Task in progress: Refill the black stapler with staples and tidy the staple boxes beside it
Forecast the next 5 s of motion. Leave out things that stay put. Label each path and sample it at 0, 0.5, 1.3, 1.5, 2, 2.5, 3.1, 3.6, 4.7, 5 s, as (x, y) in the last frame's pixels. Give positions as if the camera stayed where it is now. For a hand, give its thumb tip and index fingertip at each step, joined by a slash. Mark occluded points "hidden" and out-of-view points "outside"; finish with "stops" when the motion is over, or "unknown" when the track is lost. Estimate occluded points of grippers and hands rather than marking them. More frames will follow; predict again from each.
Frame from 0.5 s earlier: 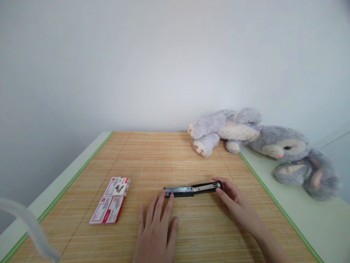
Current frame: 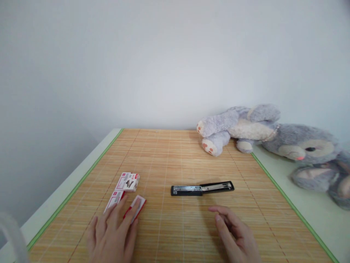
black stapler: (202, 189) (202, 189) (202, 189) (202, 189) (202, 189) (202, 189) (202, 189) (202, 189) (203, 196) (203, 196)
red and white staple box: (136, 207) (194, 220) (195, 219) (184, 220) (186, 220) (193, 220) (194, 219) (193, 221) stops
strip of silver staples: hidden hidden (186, 219) (187, 219) (189, 217) (200, 218) hidden hidden (188, 198) (188, 198)
left hand: (133, 221)/(140, 201) (185, 229)/(195, 202) (178, 228)/(180, 214) (178, 228)/(180, 214) (178, 230)/(180, 215) (177, 229)/(180, 213) (187, 230)/(189, 215) (177, 210)/(178, 207) (180, 206)/(181, 196) (180, 206)/(181, 196)
right hand: (216, 217)/(210, 212) (203, 217)/(199, 224) (205, 229)/(197, 213) (188, 223)/(183, 226) (196, 221)/(192, 224) (209, 221)/(208, 221) (200, 228)/(193, 213) (194, 228)/(187, 215) (194, 200)/(190, 199) (196, 201)/(192, 196)

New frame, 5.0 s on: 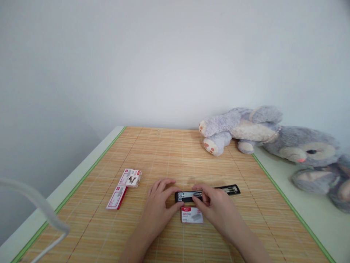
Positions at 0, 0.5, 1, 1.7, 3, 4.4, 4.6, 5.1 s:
black stapler: (203, 194) (205, 194) (206, 194) (189, 194) (202, 177) (193, 192) stops
red and white staple box: (192, 215) (192, 215) (192, 215) (192, 215) (192, 206) (183, 201) stops
right hand: (196, 198)/(192, 193) (193, 204)/(190, 200) (234, 185)/(227, 181) (182, 195)/(188, 193) (205, 183)/(205, 174) (194, 197)/(197, 197) (194, 197)/(196, 195) (196, 195)/(197, 191)

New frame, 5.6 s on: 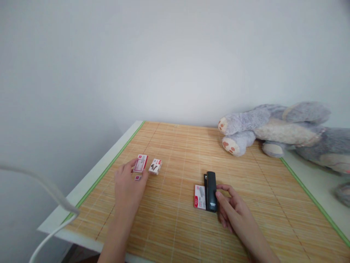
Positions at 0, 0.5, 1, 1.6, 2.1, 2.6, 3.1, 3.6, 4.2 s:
pink-bordered staple box: (141, 164) (196, 193) (200, 196) (202, 196) (202, 196) (202, 196) hidden hidden hidden
pink-bordered staple box: (138, 178) (138, 178) (138, 178) (138, 178) (145, 186) (196, 194) (202, 194) stops
left hand: (147, 170)/(142, 160) (199, 202)/(194, 184) (196, 195)/(196, 188) (186, 191)/(184, 185) (150, 185)/(145, 178) (200, 196)/(194, 184) (199, 191)/(197, 183) (191, 187)/(190, 180) (161, 171)/(158, 164)

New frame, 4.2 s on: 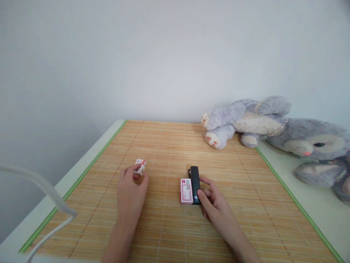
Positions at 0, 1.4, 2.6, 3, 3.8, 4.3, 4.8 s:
black stapler: (195, 185) (194, 185) (195, 185) (195, 185) (195, 184) (195, 184) (226, 178)
pink-bordered staple box: (186, 191) (186, 191) (186, 193) (186, 192) (186, 190) (187, 189) (220, 185)
white staple remover box: (140, 167) (176, 170) (184, 174) (184, 174) (184, 174) (185, 173) (213, 169)
left hand: (144, 172)/(141, 165) (173, 167)/(172, 164) (184, 183)/(179, 171) (187, 187)/(179, 172) (190, 190)/(179, 173) (192, 190)/(180, 172) (228, 192)/(207, 168)
right hand: (199, 189)/(197, 180) (193, 211)/(192, 183) (193, 209)/(189, 191) (193, 209)/(189, 192) (193, 206)/(189, 189) (196, 206)/(189, 188) (230, 202)/(222, 191)

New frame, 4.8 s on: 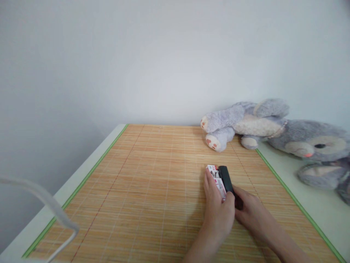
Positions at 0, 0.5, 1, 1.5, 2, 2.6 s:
black stapler: (226, 181) (249, 180) (254, 182) stops
pink-bordered staple box: (220, 188) (245, 187) (250, 191) stops
white staple remover box: (214, 172) (235, 171) (240, 174) stops
left hand: (229, 195)/(208, 171) (256, 197)/(229, 169) (241, 196)/(234, 172) (249, 202)/(242, 176) stops
right hand: (231, 205)/(223, 194) (255, 205)/(247, 195) (251, 204)/(247, 192) (256, 205)/(251, 193) stops

